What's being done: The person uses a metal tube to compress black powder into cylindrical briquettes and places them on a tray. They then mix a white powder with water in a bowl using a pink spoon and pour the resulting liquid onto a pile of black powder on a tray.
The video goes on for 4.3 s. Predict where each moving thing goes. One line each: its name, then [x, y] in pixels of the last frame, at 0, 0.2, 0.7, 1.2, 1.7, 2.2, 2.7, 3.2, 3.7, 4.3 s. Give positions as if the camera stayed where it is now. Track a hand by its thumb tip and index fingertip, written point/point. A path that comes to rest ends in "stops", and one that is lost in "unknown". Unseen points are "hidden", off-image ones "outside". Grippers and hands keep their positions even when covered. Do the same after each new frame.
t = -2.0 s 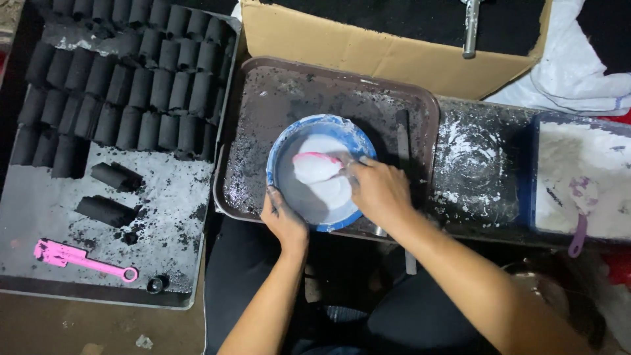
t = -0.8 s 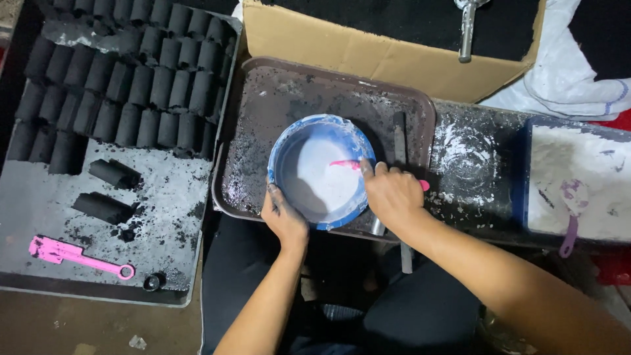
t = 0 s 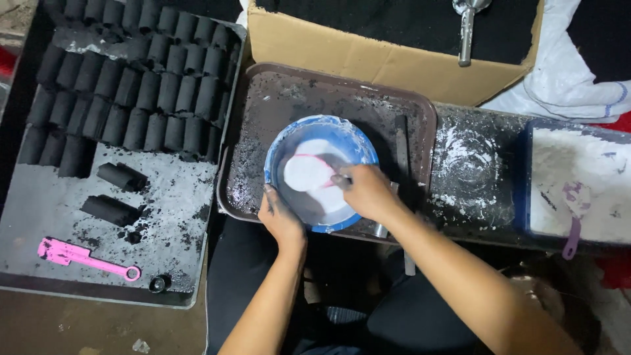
blue plastic bowl: [320, 174] [323, 179] [326, 194] [312, 196] [319, 189] [310, 188] [303, 184] [292, 187] [291, 177] [299, 154]
pink plastic spoon: [328, 176] [346, 161] [340, 214] [347, 166] [320, 182] [347, 166] [307, 211] [308, 199] [298, 187] [312, 132]
left hand: [268, 183]/[277, 175] [268, 174]/[279, 170] [266, 181]/[279, 178] [252, 189]/[272, 186] [249, 199]/[276, 219] [245, 202]/[268, 222] [234, 203]/[258, 218] [219, 197]/[253, 218] [227, 188]/[258, 201] [233, 168]/[259, 163]
right hand: [342, 191]/[338, 179] [378, 175]/[364, 172] [370, 216]/[358, 218] [370, 182]/[358, 170] [343, 208]/[333, 205] [376, 189]/[363, 175] [332, 220]/[319, 212] [332, 201]/[324, 196] [320, 198]/[312, 190] [337, 155]/[330, 148]

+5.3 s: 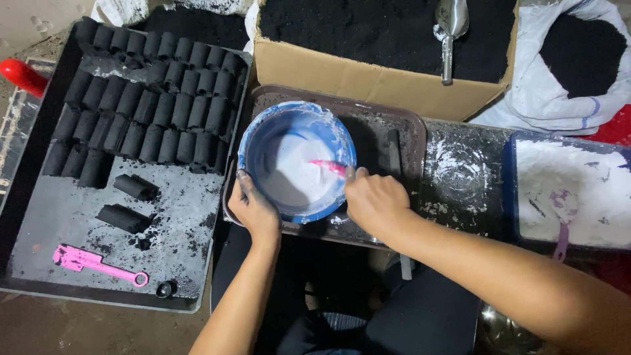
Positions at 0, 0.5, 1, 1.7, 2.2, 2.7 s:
blue plastic bowl: [297, 161] [309, 174] [304, 177] [307, 176] [330, 194] [399, 197]
pink plastic spoon: [337, 169] [320, 187] [330, 169] [342, 164] [364, 189] [426, 191]
left hand: [241, 172]/[261, 170] [255, 187]/[278, 196] [249, 186]/[268, 184] [251, 183]/[264, 177] [274, 194]/[285, 188] [341, 190]/[355, 188]
right hand: [358, 195]/[359, 184] [326, 199]/[326, 199] [348, 171]/[343, 170] [377, 174]/[370, 173] [397, 201]/[382, 191] [453, 227]/[460, 222]

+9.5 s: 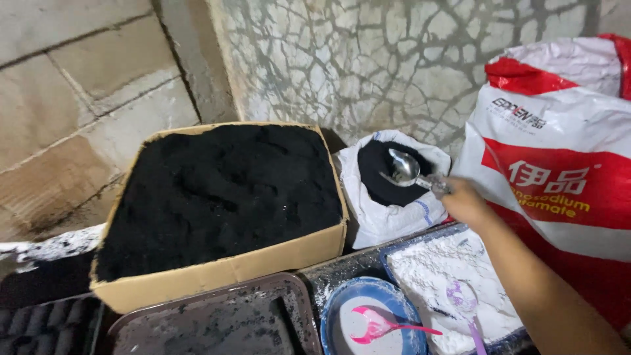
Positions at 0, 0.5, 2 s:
metal scoop: [412, 174] [314, 259] [215, 352]
right hand: [442, 204]/[434, 182] [344, 273]/[337, 265] [261, 348]/[246, 332]

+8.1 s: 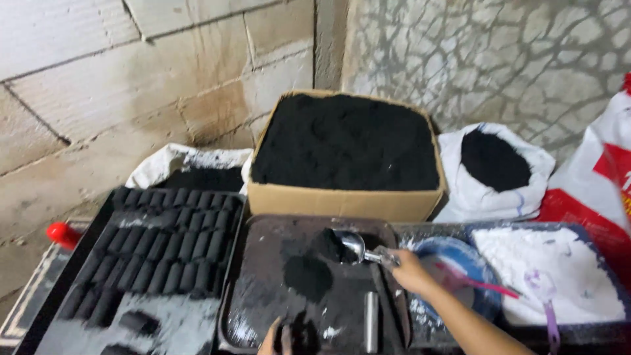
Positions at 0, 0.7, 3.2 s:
metal scoop: [357, 249] [326, 257] [387, 124]
right hand: [384, 260]/[378, 256] [365, 266]/[339, 250] [411, 138]/[412, 132]

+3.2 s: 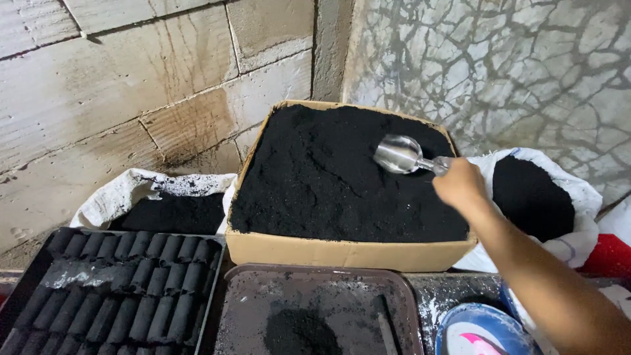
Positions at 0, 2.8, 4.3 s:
metal scoop: [408, 158] [351, 336] outside
right hand: [441, 179]/[441, 170] [392, 345]/[382, 327] outside/[325, 348]

